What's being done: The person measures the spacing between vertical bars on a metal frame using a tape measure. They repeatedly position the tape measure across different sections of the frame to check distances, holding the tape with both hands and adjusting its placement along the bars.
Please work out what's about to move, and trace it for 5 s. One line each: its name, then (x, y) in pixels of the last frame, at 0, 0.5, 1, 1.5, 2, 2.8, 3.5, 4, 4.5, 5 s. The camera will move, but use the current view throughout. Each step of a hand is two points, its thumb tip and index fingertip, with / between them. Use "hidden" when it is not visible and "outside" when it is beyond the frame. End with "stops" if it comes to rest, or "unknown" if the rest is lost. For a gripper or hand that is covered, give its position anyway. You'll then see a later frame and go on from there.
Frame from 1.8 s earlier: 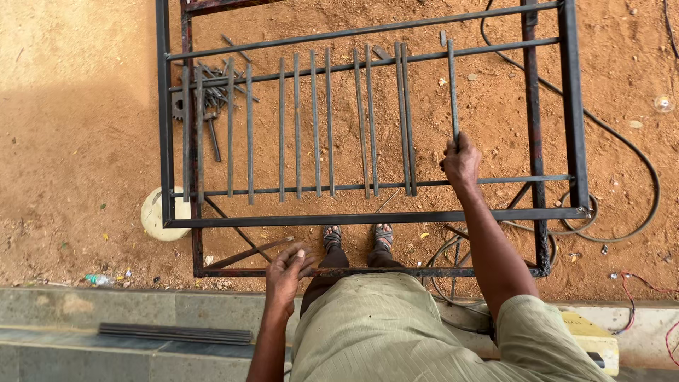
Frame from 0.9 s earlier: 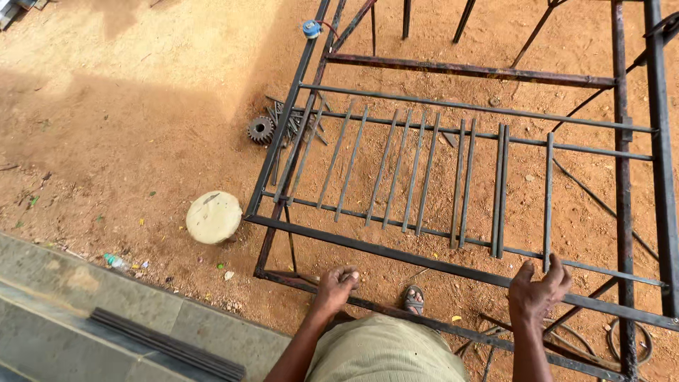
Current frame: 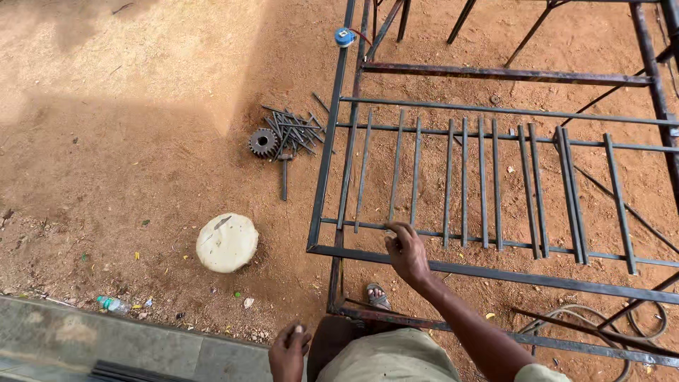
blue tape measure: (344, 37) (344, 37) (344, 37) (344, 37) (383, 81) (304, 167) (236, 256) (228, 293) (320, 369) outside
left hand: (299, 331)/(296, 323) (335, 361)/(336, 361) (303, 336)/(299, 338) (254, 266)/(253, 272) (271, 243)/(268, 251) (288, 206)/(300, 216) (270, 271)/(277, 268) (267, 291)/(264, 302) (288, 231)/(286, 242) (428, 289)/(422, 288)
right hand: (384, 240)/(384, 225) (381, 240)/(381, 228) (347, 230)/(350, 218) (332, 163)/(337, 149) (377, 115)/(401, 92) (313, 184)/(316, 190) (231, 273)/(248, 244) (227, 297)/(252, 280) (315, 376)/(327, 352) outside

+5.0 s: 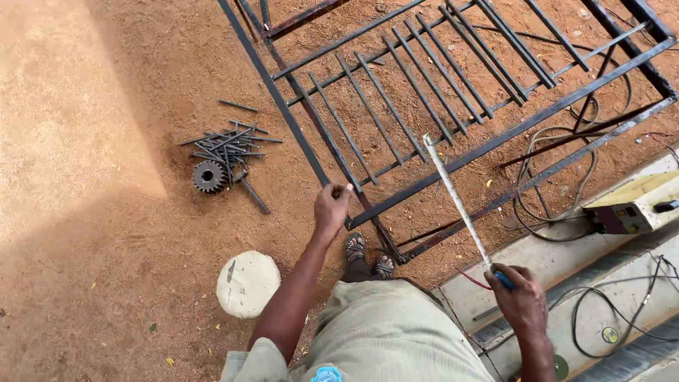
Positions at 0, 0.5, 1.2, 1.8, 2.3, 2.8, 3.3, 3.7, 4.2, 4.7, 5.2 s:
blue tape measure: (503, 279) (543, 203) (441, 93) (421, 93) stops
short grey steel bar: (327, 136) (356, 126) (321, 115) (321, 122) (323, 122) (326, 125) stops
left hand: (349, 192)/(346, 193) (391, 184)/(377, 182) (360, 169)/(353, 179) (354, 168)/(348, 174) (355, 165)/(351, 173) (356, 164)/(353, 174) (359, 165)/(353, 175) (358, 166)/(352, 177) (356, 167)/(352, 174) stops
right hand: (486, 275)/(494, 264) (531, 213)/(535, 200) (451, 106)/(448, 98) (441, 103)/(438, 96) stops

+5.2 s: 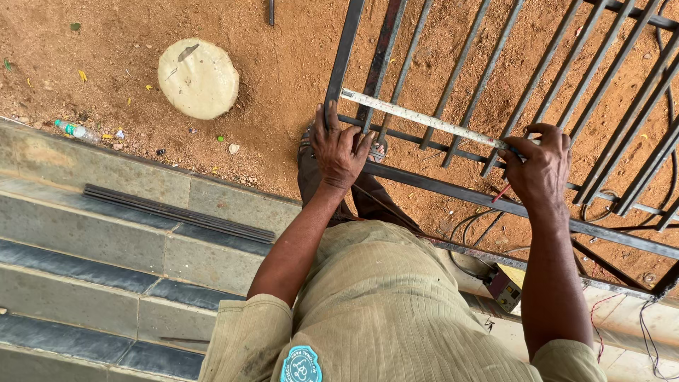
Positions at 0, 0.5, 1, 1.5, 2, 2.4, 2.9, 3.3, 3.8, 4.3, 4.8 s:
blue tape measure: (513, 151) (541, 173) (535, 170) (532, 168) (529, 169) (528, 168) (529, 168) (530, 167) (531, 168) (549, 154) (570, 73)
short grey steel bar: (386, 62) (384, 63) (378, 65) (375, 67) (375, 68) (375, 69) (375, 69) (376, 68) (376, 64) (377, 56) (387, 37)
left hand: (371, 135)/(357, 128) (382, 150)/(369, 145) (387, 148)/(374, 149) (387, 149)/(374, 149) (388, 149)/(373, 148) (387, 149)/(373, 147) (387, 148)/(374, 146) (387, 148)/(374, 147) (386, 147)/(372, 150) (385, 147)/(371, 150) (385, 47)/(370, 42)
right hand: (501, 154)/(507, 147) (527, 174)/(536, 168) (521, 173)/(528, 167) (519, 171)/(526, 165) (518, 172)/(524, 166) (517, 172)/(524, 167) (517, 172)/(523, 166) (519, 171)/(525, 164) (519, 171)/(525, 166) (536, 157)/(543, 150) (556, 80)/(563, 71)

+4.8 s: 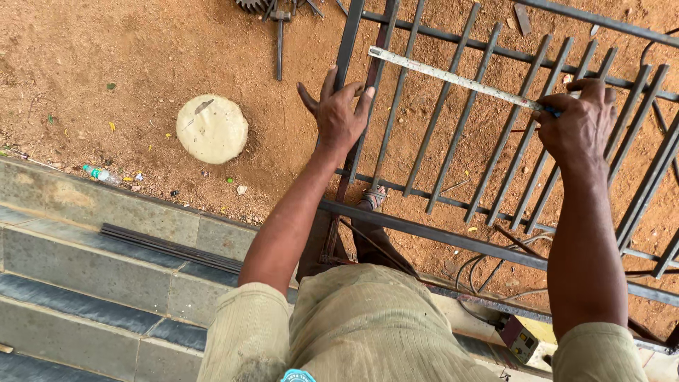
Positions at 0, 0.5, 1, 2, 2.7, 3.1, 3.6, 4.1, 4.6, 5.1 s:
blue tape measure: (550, 110) (537, 74) (535, 75) (533, 77) (541, 168) (487, 185) (483, 188) (551, 159) (572, 109) (572, 103)
short grey steel bar: (375, 85) (375, 89) (376, 88) (379, 89) (384, 83) (379, 92) (381, 92) (386, 57) stops
left hand: (373, 93)/(361, 89) (384, 65)/(379, 69) (384, 64)/(380, 67) (386, 66)/(380, 68) (390, 60)/(385, 59) (390, 68)/(386, 55) (390, 67)/(386, 55) (377, 68)/(366, 64) (409, 79)/(395, 78) (411, 76)/(400, 82)
right hand: (537, 117)/(543, 109) (523, 81)/(530, 71) (523, 81)/(529, 72) (520, 83)/(526, 75) (533, 172)/(538, 165) (475, 189)/(479, 180) (471, 193)/(476, 183) (539, 163)/(546, 156) (562, 115)/(568, 107) (562, 108)/(569, 100)

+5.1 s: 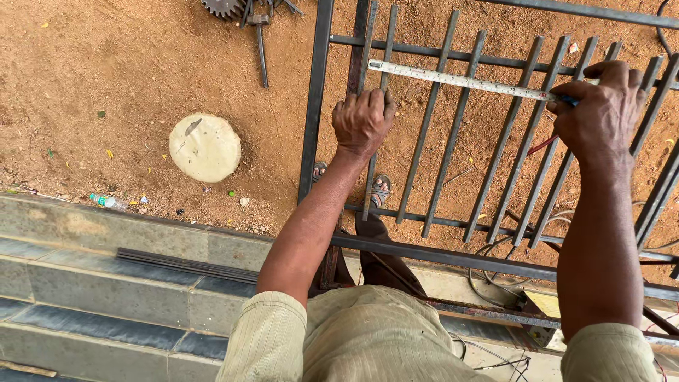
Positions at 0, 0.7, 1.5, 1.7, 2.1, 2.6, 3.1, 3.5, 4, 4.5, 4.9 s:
blue tape measure: (564, 100) (563, 99) (562, 98) (563, 99) (580, 186) (518, 214) (512, 209) (510, 211) (511, 209) (512, 207) (534, 212)
short grey steel bar: (380, 108) (383, 110) (383, 108) (383, 108) (378, 124) (370, 145) (370, 147) (370, 147) (374, 148) (377, 146) (394, 150)
left hand: (387, 93)/(376, 100) (388, 94)/(380, 98) (390, 96)/(382, 98) (389, 97)/(381, 102) (386, 97)/(374, 98) (365, 220)/(351, 214) (368, 210)/(358, 212) (367, 210)/(358, 210) (367, 211)/(359, 210) (368, 207)/(358, 205) (373, 211)/(356, 205)
right hand: (554, 107)/(561, 97) (552, 105)/(559, 95) (551, 104)/(558, 95) (553, 106)/(560, 95) (565, 191)/(570, 184) (506, 219)/(510, 212) (499, 213)/(505, 205) (499, 215)/(504, 206) (500, 214)/(504, 206) (501, 211)/(505, 203) (518, 214)/(525, 206)

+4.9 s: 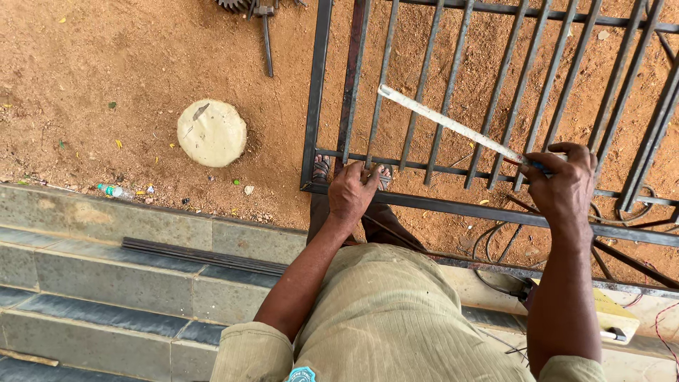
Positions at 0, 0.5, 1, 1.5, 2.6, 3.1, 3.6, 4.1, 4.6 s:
blue tape measure: (539, 167) (565, 184) (563, 181) (556, 168) (543, 166) (541, 165) (541, 164) (567, 155) (595, 67)
short grey steel bar: (421, 82) (425, 65) (423, 54) (420, 71) (421, 84) (419, 84) (420, 84) (419, 78) (418, 72)
left hand: (378, 171)/(361, 166) (418, 134)/(405, 129) (408, 139)/(400, 136) (411, 153)/(396, 155) (414, 159)/(404, 164) (415, 159)/(405, 165) (416, 158)/(408, 164) (418, 164)/(397, 170) (424, 96)/(410, 78)
right hand: (523, 170)/(530, 162) (550, 185)/(561, 177) (549, 182)/(556, 174) (544, 168)/(548, 164) (532, 166)/(536, 163) (531, 166)/(535, 162) (531, 166)/(536, 161) (554, 157)/(560, 152) (585, 70)/(589, 65)

